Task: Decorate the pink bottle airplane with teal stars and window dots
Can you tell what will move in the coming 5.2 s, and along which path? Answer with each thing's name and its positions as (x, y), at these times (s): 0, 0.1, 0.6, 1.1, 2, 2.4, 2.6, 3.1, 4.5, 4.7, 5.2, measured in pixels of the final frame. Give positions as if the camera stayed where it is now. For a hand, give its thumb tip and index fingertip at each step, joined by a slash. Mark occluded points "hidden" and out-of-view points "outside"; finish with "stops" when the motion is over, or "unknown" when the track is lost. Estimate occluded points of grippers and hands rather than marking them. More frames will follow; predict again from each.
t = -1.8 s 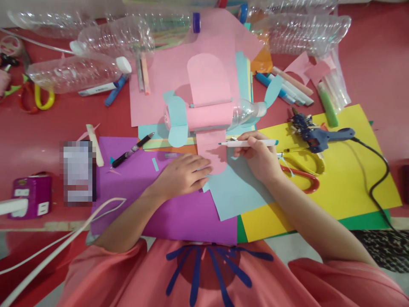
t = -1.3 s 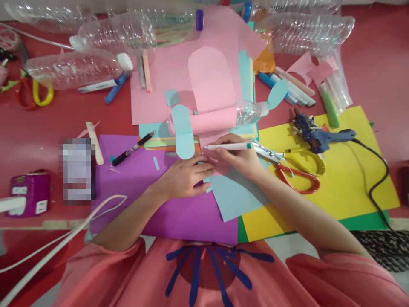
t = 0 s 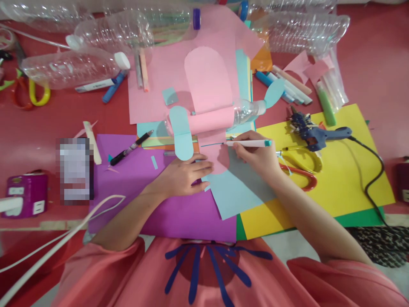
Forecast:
white marker with teal end: (248, 143) (250, 143) (257, 149) (250, 155) (243, 162) (239, 169) (236, 171) (232, 177) (234, 146) (232, 145) (230, 148)
left hand: (208, 180)/(212, 172) (208, 180)/(212, 172) (207, 180)/(212, 173) (205, 179)/(209, 171) (203, 176)/(206, 169) (202, 173)/(205, 169) (201, 171)/(204, 169) (198, 169)/(201, 170) stops
right hand: (233, 145)/(236, 147) (235, 145)/(237, 147) (242, 146)/(240, 145) (234, 151)/(237, 151) (228, 157)/(231, 161) (224, 166)/(226, 168) (223, 170)/(223, 172) (219, 174)/(218, 177) (227, 146)/(218, 141) (224, 146)/(216, 139) (223, 148)/(214, 144)

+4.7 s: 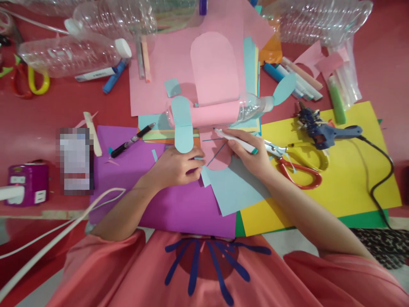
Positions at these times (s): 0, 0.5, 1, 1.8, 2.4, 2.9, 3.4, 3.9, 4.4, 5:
white marker with teal end: (235, 141) (233, 144) (234, 148) (233, 156) (232, 163) (237, 143) (234, 143) (237, 145) (242, 149) (251, 154)
right hand: (227, 141)/(219, 134) (226, 144)/(216, 139) (226, 146)/(216, 147) (223, 155)/(215, 159) (222, 166)/(214, 171) (231, 145)/(225, 138) (227, 144)/(219, 138) (230, 146)/(223, 142) (235, 148)/(229, 149) (243, 148)/(242, 161)

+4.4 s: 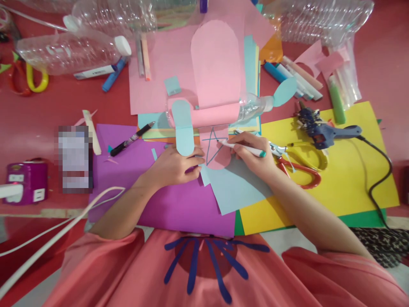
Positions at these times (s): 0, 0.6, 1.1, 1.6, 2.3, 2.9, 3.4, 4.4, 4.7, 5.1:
white marker with teal end: (242, 148) (251, 153) (254, 153) (255, 154) (242, 148) (225, 149) (230, 152) (251, 156) (255, 157) (256, 155)
right hand: (235, 147)/(229, 148) (243, 148)/(242, 160) (244, 145)/(243, 161) (244, 145)/(243, 161) (234, 144)/(229, 147) (216, 151)/(211, 149) (220, 152)/(215, 151) (240, 157)/(243, 163) (241, 157)/(247, 164) (244, 156)/(247, 162)

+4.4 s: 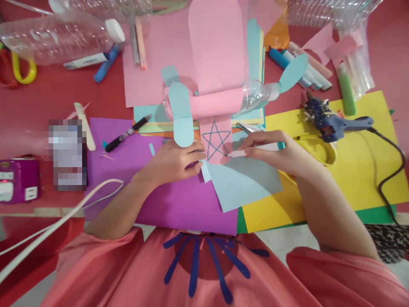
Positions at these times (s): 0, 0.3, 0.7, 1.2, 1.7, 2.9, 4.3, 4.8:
white marker with teal end: (255, 150) (259, 150) (260, 149) (263, 135) (239, 151) (238, 159) (239, 151) (239, 156)
right hand: (243, 151)/(246, 158) (244, 151)/(250, 158) (247, 150)/(251, 157) (253, 132)/(242, 132) (225, 150)/(225, 150) (223, 162)/(221, 162) (225, 151)/(221, 151) (223, 156)/(221, 160)

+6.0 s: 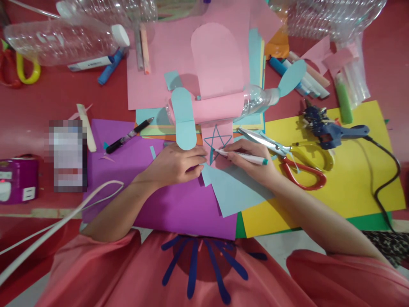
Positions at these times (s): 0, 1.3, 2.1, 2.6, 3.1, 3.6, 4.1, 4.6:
right hand: (225, 156)/(223, 156) (223, 162)/(222, 166) (229, 154)/(225, 157) (226, 157)/(224, 160) (225, 160)/(224, 164) (228, 153)/(226, 157) (226, 157)/(225, 161) (228, 155)/(226, 161)

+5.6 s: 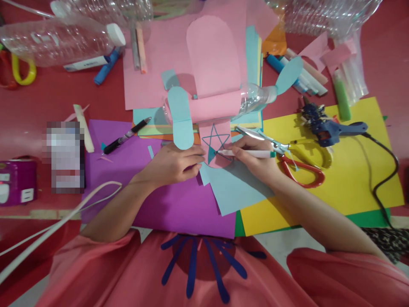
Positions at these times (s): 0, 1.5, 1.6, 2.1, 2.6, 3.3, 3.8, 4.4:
white marker with teal end: (246, 153) (254, 146) (254, 146) (247, 153) stops
right hand: (229, 149)/(230, 159) (234, 143)/(227, 147) (233, 143)/(226, 145) (224, 152)/(227, 156) (225, 151)/(229, 156) (225, 151)/(229, 157) (226, 151)/(231, 157) (228, 151)/(233, 157)

